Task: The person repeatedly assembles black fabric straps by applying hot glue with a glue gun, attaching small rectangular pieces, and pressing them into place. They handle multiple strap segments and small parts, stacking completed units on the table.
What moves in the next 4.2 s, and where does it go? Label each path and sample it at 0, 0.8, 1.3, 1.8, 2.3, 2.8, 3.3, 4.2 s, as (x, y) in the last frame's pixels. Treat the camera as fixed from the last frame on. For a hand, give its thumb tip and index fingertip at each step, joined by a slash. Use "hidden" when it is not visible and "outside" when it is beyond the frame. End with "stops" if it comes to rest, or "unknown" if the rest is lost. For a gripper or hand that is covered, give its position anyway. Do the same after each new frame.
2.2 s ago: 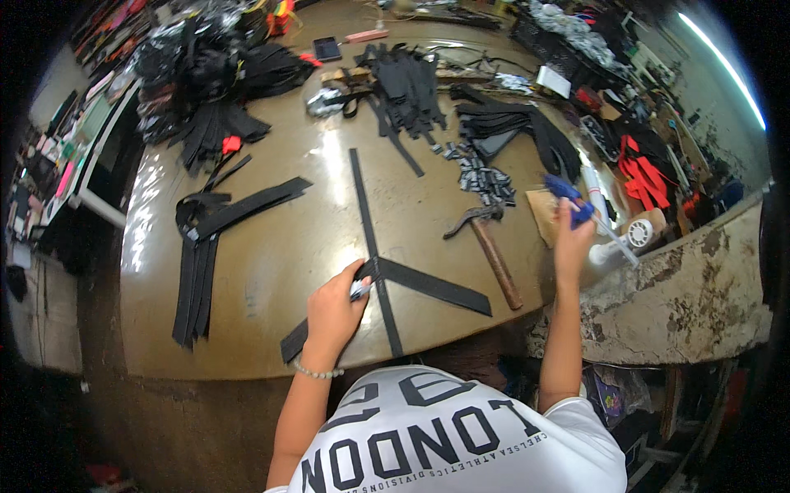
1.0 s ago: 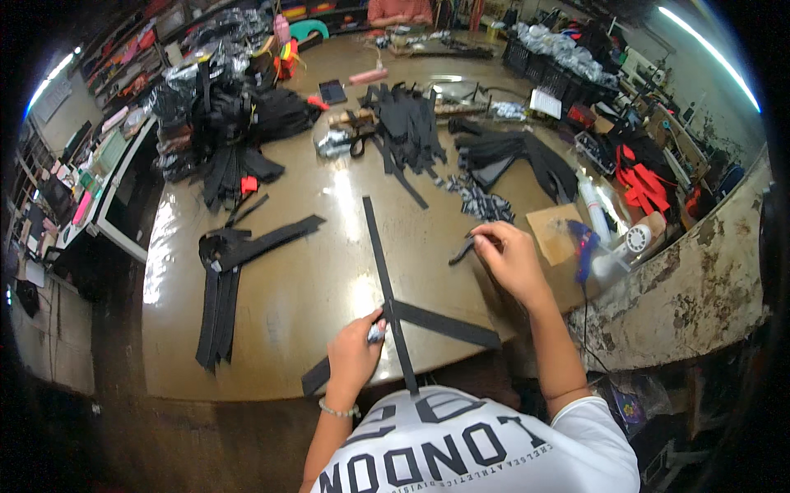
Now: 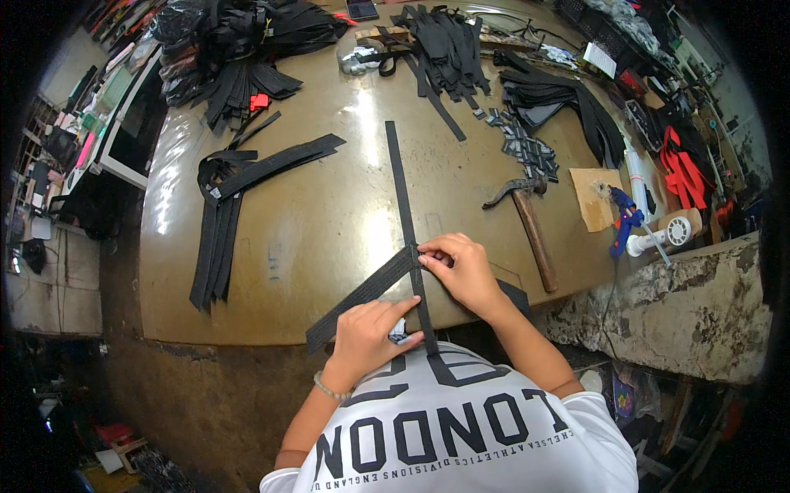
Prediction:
wooden-handled hammer: (530, 228) (530, 228) (530, 228) (530, 228) (530, 228) (530, 228) (515, 202) (493, 219)
bunch of white labels: (397, 330) (394, 278) (398, 269) (399, 268) (402, 271) (410, 275) (410, 279) (395, 283)
left hand: (416, 331)/(417, 299) (412, 273)/(403, 268) (417, 265)/(398, 256) (416, 265)/(396, 252) (417, 265)/(399, 253) (416, 268)/(412, 241) (413, 268)/(407, 246) (407, 279)/(390, 268)
right hand: (422, 260)/(422, 249) (423, 260)/(421, 251) (408, 247)/(413, 225) (419, 242)/(398, 224) (405, 218)/(408, 206) (438, 261)/(428, 244) (507, 217)/(519, 196) (492, 220)/(502, 206)

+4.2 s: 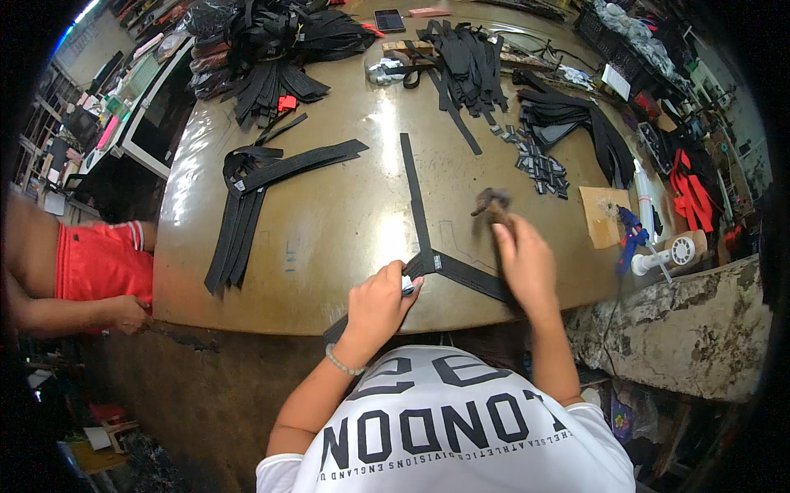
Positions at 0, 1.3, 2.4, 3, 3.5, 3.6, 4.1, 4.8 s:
blue hot glue gun: (632, 230) (632, 230) (632, 230) (537, 206) (472, 212) (474, 221) (571, 198) (623, 237)
wooden-handled hammer: (502, 228) (549, 223) stops
Y-shaped black strap assembly: (427, 258) (430, 255) (422, 237) stops
bunch of white labels: (406, 285) (410, 264) (419, 253) (405, 270) (407, 272) (407, 272) (384, 264) (390, 264)
left hand: (418, 282)/(402, 271) (415, 273)/(408, 256) (409, 256)/(418, 228) (409, 264)/(411, 247) (411, 265)/(415, 246) (410, 264)/(414, 246) (396, 264)/(396, 236) (405, 254)/(410, 230)
right hand: (502, 230)/(512, 218) (444, 267)/(420, 246) (535, 306)/(536, 295) (544, 221)/(552, 197) (467, 225)/(481, 193) (470, 235)/(482, 200) (581, 212)/(580, 207) (416, 268)/(415, 263)

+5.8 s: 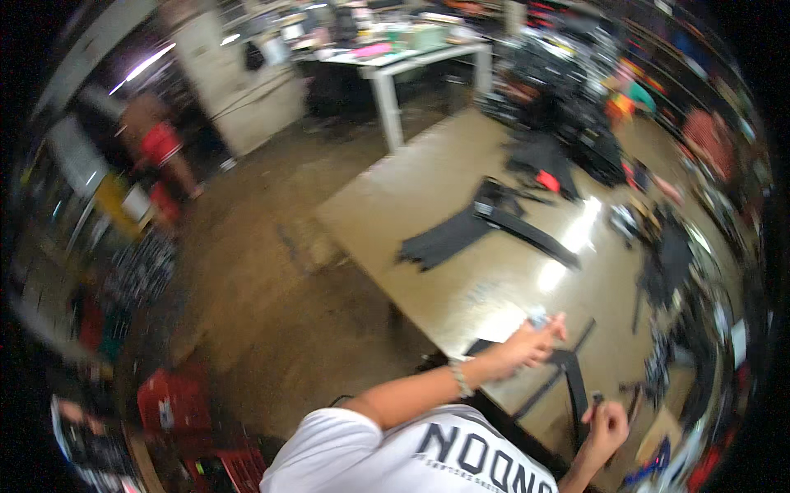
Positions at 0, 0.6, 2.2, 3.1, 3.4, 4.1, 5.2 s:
bunch of white labels: (538, 319) (533, 365) (531, 365) (546, 348) (546, 353) (546, 356) (554, 352)
small white label: (597, 399) (562, 394) (555, 388) (556, 360) (561, 358) stops
left hand: (561, 320)/(561, 340) (556, 387)/(550, 386) (552, 384)/(554, 379) (554, 358)/(549, 346) (555, 358)/(554, 350) (554, 359)/(554, 353) (553, 356)/(566, 343)
right hand: (602, 403)/(596, 409) (578, 394)/(569, 388) (564, 390)/(561, 384) (560, 358)/(564, 363) (557, 394)/(574, 390) (574, 363)/(573, 352) (628, 417)/(631, 421)

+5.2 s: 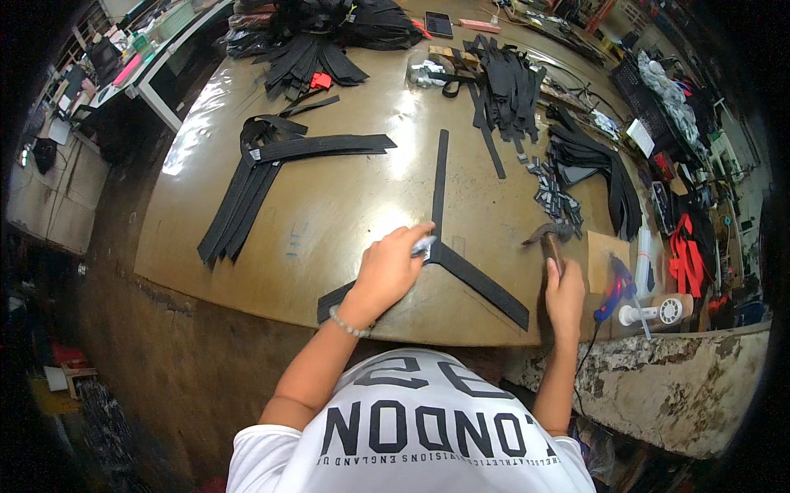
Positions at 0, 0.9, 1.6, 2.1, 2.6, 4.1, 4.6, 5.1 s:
blue hot glue gun: (618, 285) (618, 285) (618, 285) (618, 285) (618, 285) (614, 247) (484, 251) (479, 232)
wooden-handled hammer: (555, 259) (563, 282) (541, 271) (539, 274) (551, 281) stops
Y-shaped black strap assembly: (436, 248) (469, 233) (246, 149) stops
bunch of white labels: (421, 248) (448, 229) (391, 131) (438, 212) (384, 281) (406, 346) stops
narrow black strap: (490, 144) (490, 144) (490, 144) (458, 147) (430, 213) (435, 239) (436, 242) (437, 235)
small white label: (431, 243) (463, 233) (241, 162) stops
left hand: (423, 252)/(429, 230) (430, 236)/(439, 225) (402, 128)/(396, 129) (430, 213)/(425, 212) (412, 281)/(409, 286) (416, 346)/(424, 330) (426, 346)/(427, 333) (424, 347)/(425, 332)
right hand: (554, 262)/(561, 262) (561, 274)/(570, 273) (532, 277)/(547, 273) (519, 264)/(531, 252) (418, 260)/(405, 264) (599, 252)/(611, 250) (476, 266)/(496, 238) (471, 248)/(485, 222)

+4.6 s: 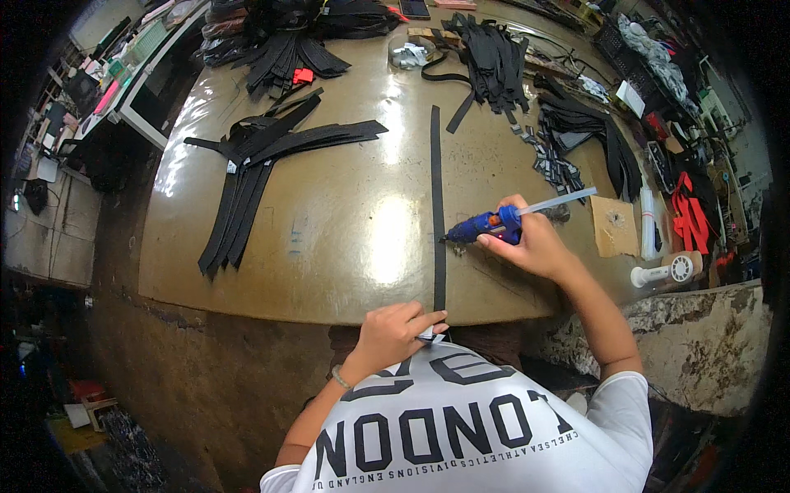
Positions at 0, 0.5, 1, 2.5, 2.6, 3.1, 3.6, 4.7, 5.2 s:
blue hot glue gun: (490, 226) (482, 207) (625, 245) (626, 244) (626, 244) (626, 244) (626, 244) (548, 195) (540, 207)
bunch of white labels: (428, 334) (426, 335) (410, 335) (424, 324) (422, 324) (422, 330) (430, 253) (441, 230) (438, 228)
narrow black strap: (439, 222) (439, 215) (435, 207) (440, 196) (439, 205) (438, 210) stops
left hand: (442, 330)/(441, 316) (440, 330)/(440, 315) (427, 335)/(427, 313) (444, 325)/(439, 308) (443, 325)/(438, 308) (442, 331)/(438, 313) (417, 262)/(435, 231) (441, 241)/(438, 215) (441, 238)/(439, 217)
right hand: (483, 241)/(500, 211) (476, 224)/(487, 196) (609, 261)/(608, 282) (451, 222)/(449, 201) (451, 232)/(449, 216) (446, 236)/(445, 221) (490, 243)/(495, 224) (544, 207)/(557, 184) (539, 218)/(545, 199)

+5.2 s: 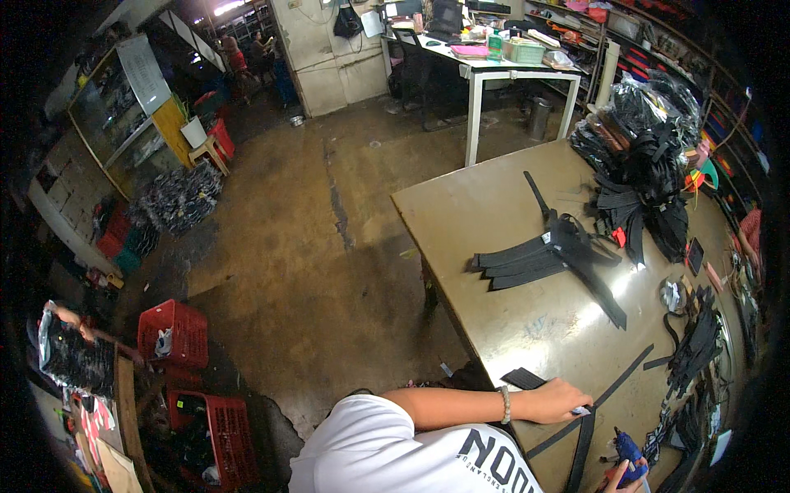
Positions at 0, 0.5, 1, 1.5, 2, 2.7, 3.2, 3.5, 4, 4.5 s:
blue hot glue gun: (631, 455) (623, 453) (609, 433) (596, 441) outside outside stops
bunch of white labels: (580, 409) (573, 410) (563, 408) (560, 408) (559, 407) (541, 395) (529, 407) (552, 394) (558, 417) (564, 398)
small black tag: hidden hidden hidden hidden hidden (676, 406) (657, 398) (608, 424) (571, 436) (569, 441)
left hand: (574, 416)/(588, 404) (568, 413)/(577, 406) (569, 413)/(576, 404) (567, 413)/(575, 404) (567, 413)/(577, 401) (557, 396)/(554, 407) (552, 386)/(550, 410) (567, 405)/(568, 395) (565, 431)/(563, 424) (570, 408)/(558, 398)
right hand: (625, 460)/(636, 454) (616, 457)/(632, 452) (603, 435)/(617, 432) (589, 444)/(606, 443) outside outside (656, 403)/(662, 404) (595, 423)/(600, 419) (557, 446)/(564, 443) (562, 444)/(567, 442)

